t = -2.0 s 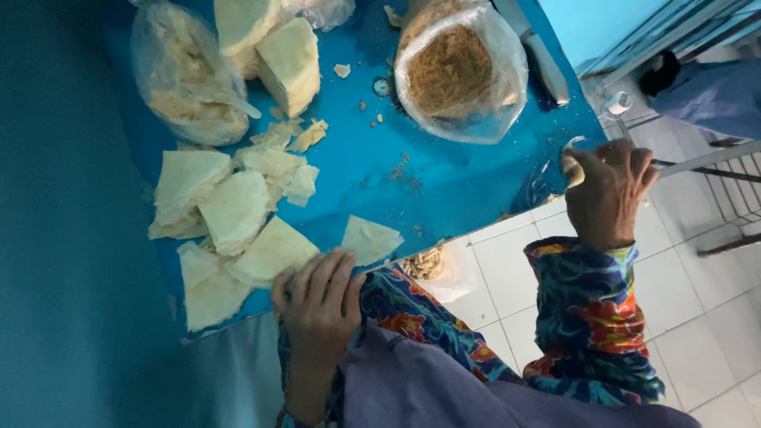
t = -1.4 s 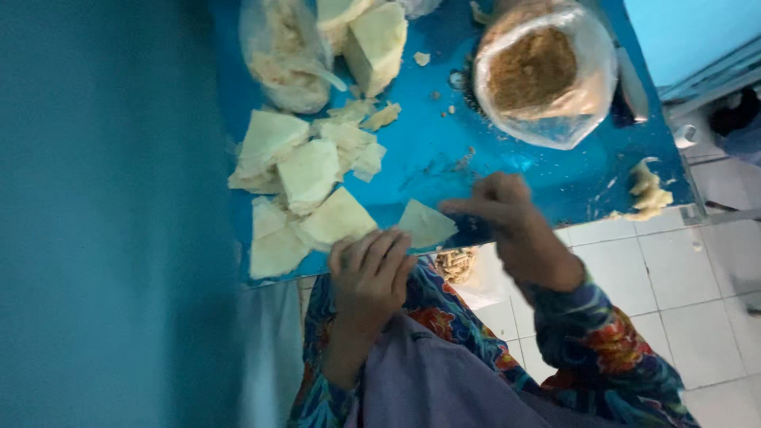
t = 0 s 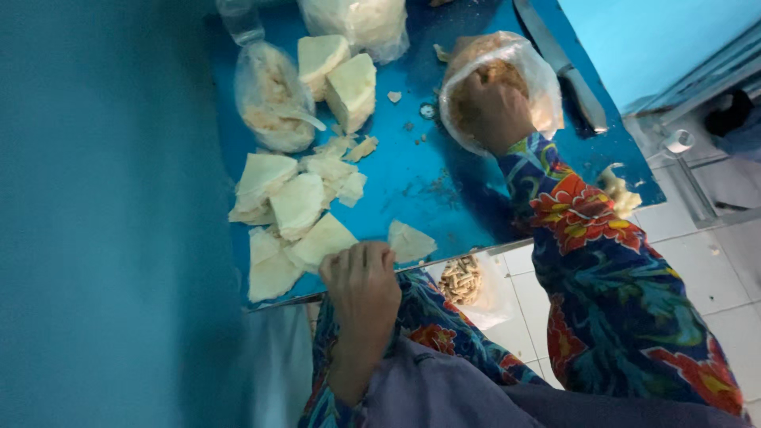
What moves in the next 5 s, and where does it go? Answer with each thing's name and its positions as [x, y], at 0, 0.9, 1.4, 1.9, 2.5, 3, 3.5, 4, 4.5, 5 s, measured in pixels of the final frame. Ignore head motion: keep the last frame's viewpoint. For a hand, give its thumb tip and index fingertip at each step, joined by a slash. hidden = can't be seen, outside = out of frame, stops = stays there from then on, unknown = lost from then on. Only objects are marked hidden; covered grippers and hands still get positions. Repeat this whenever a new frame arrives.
thin pastry wrapper: [410, 243] [392, 233] [406, 236] [408, 234] [412, 234] [408, 235] [402, 234] stops
left hand: [392, 253]/[384, 249] [387, 256]/[388, 251] [388, 257]/[391, 252] [391, 258]/[391, 244] [392, 262]/[403, 248] [400, 262]/[405, 249] [394, 261]/[402, 252] [397, 245]/[399, 242] [403, 250]/[402, 243] [400, 235]/[397, 236]
right hand: [470, 95]/[465, 62] [405, 251]/[403, 238] [435, 241]/[428, 223] [443, 236]/[424, 210] [449, 240]/[425, 202] [437, 240]/[413, 207] [428, 242]/[401, 204] [416, 255]/[395, 209] [427, 255]/[404, 212] [414, 235]/[390, 196]

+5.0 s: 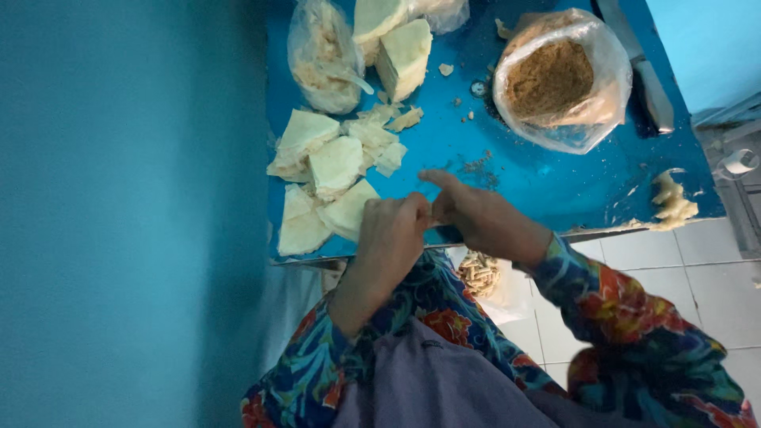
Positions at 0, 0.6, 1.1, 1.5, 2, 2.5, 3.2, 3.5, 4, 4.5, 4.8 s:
thin pastry wrapper: [430, 216] [432, 218] [417, 207] [532, 174] [538, 177] stops
thin pastry wrapper: hidden hidden hidden hidden hidden hidden hidden hidden hidden [439, 217] [529, 154]
small stack of pastry wrappers: [350, 208] [350, 208] [350, 208] [350, 208] [357, 213] [437, 233] [458, 174] [428, 217] [422, 209] [422, 220] [388, 209]
left hand: [428, 218]/[425, 218] [424, 236]/[422, 233] [401, 220]/[381, 190] [360, 223]/[337, 201] [346, 231]/[351, 214] [354, 224]/[329, 191] [356, 222]/[340, 193] [390, 210]/[398, 191] [413, 212]/[417, 196] [427, 213]/[420, 198] [382, 204]/[371, 182]
right hand: [444, 219]/[424, 174] [452, 235]/[437, 199] [453, 219]/[420, 179] [548, 186]/[555, 140] [358, 231]/[364, 152] [445, 240]/[417, 176] [469, 162]/[470, 98] [432, 207]/[434, 134] [442, 215]/[451, 153] [457, 212]/[465, 158] [543, 165]/[568, 122]

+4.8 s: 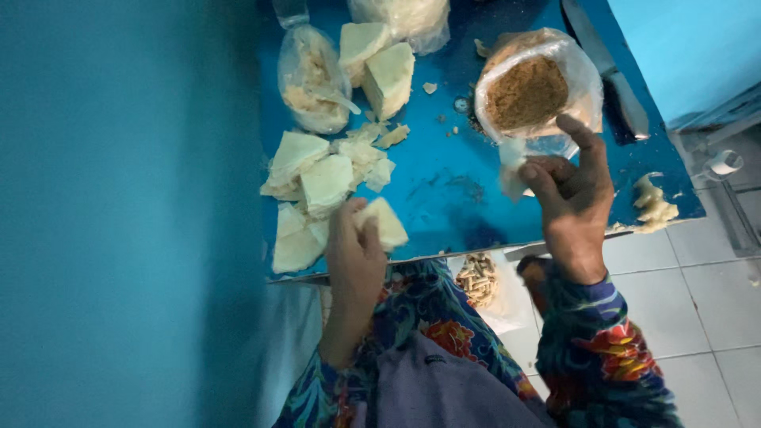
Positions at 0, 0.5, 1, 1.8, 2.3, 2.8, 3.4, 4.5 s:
thin pastry wrapper: [514, 166] [453, 215] [451, 221] [451, 222] [451, 223] [439, 227] [426, 233] [447, 227]
small stack of pastry wrappers: [380, 225] [366, 209] stops
left hand: [374, 220]/[362, 199] [432, 251]/[432, 237] [435, 252]/[434, 239] [435, 250]/[435, 241] [431, 246]/[432, 247] [430, 238]/[415, 232] [423, 238]/[411, 239] [426, 257]/[438, 239]
right hand: [527, 176]/[549, 135] [618, 223]/[603, 189] [525, 223]/[492, 206] [467, 232]/[443, 204] [517, 111]/[507, 97] [507, 102]/[507, 57] [443, 243]/[439, 223] [479, 235]/[467, 182]

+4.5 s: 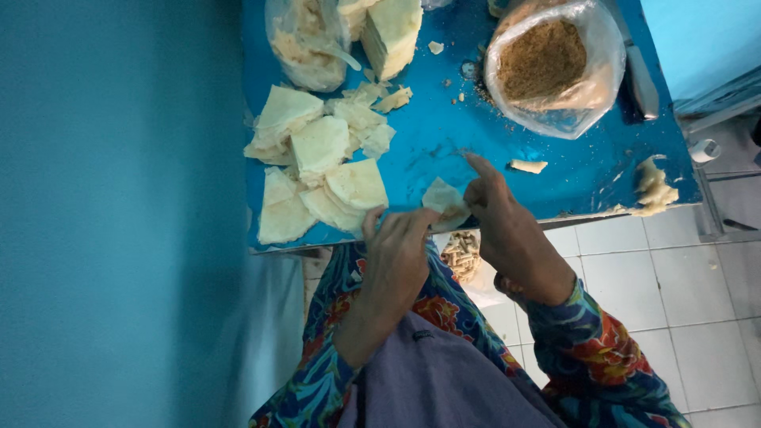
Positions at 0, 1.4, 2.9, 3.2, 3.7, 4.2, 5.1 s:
thin pastry wrapper: [445, 203] [437, 199] [503, 177] [523, 173] stops
thin pastry wrapper: hidden hidden hidden hidden [459, 171] [436, 201] [447, 185]
left hand: [420, 233]/[434, 215] [428, 202]/[426, 204] [345, 188]/[346, 168] [351, 181]/[350, 169] [371, 179]/[369, 157] [426, 219]/[423, 197] [427, 190]/[431, 181]
right hand: [476, 213]/[469, 156] [447, 201]/[437, 137] [517, 184]/[527, 143] [410, 214]/[420, 161] [474, 171]/[501, 116] [480, 206]/[483, 142] [489, 187]/[481, 137]

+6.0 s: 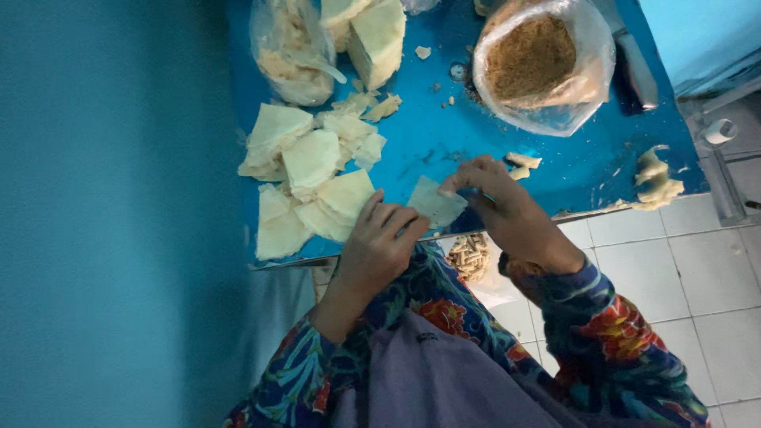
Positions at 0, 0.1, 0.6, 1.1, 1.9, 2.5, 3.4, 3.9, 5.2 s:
thin pastry wrapper: [436, 203] [437, 203] [429, 207] [435, 202] [436, 202] [421, 199] [430, 198] [429, 197] [425, 189]
left hand: [413, 231]/[423, 219] [414, 230]/[424, 219] [417, 229]/[424, 218] [413, 230]/[423, 219] [414, 228]/[421, 219] [416, 229]/[420, 222] [423, 232]/[430, 214] [427, 222]/[428, 215] [420, 203]/[419, 202]
right hand: [474, 204]/[454, 192] [483, 203]/[462, 186] [455, 203]/[422, 183] [467, 192]/[447, 172] [497, 77]/[512, 8] [443, 217]/[424, 190] [469, 218]/[442, 192] [449, 238]/[442, 180] [445, 211]/[431, 162]

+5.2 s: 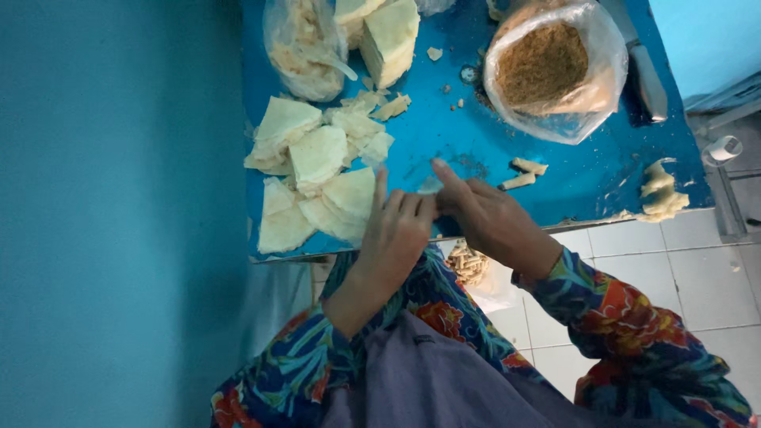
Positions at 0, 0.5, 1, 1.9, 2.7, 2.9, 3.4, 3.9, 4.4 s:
thin pastry wrapper: [430, 190] [434, 191] [431, 190] [451, 189] [538, 184] [539, 183] [544, 178] stops
thin pastry wrapper: hidden hidden hidden hidden hidden hidden [357, 187] [408, 161] [440, 203]
left hand: [425, 205]/[424, 203] [415, 208]/[421, 199] [421, 214]/[423, 208] [341, 197]/[345, 186] [337, 212]/[337, 199] [348, 217]/[340, 209] [352, 213]/[346, 196] [353, 210]/[350, 199] [428, 245]/[426, 217]
right hand: [450, 214]/[438, 164] [449, 212]/[432, 153] [454, 211]/[442, 171] [453, 197]/[476, 138] [541, 196]/[555, 149] [552, 181]/[551, 140] [376, 193]/[380, 134] [436, 149]/[442, 113] [486, 213]/[451, 180]

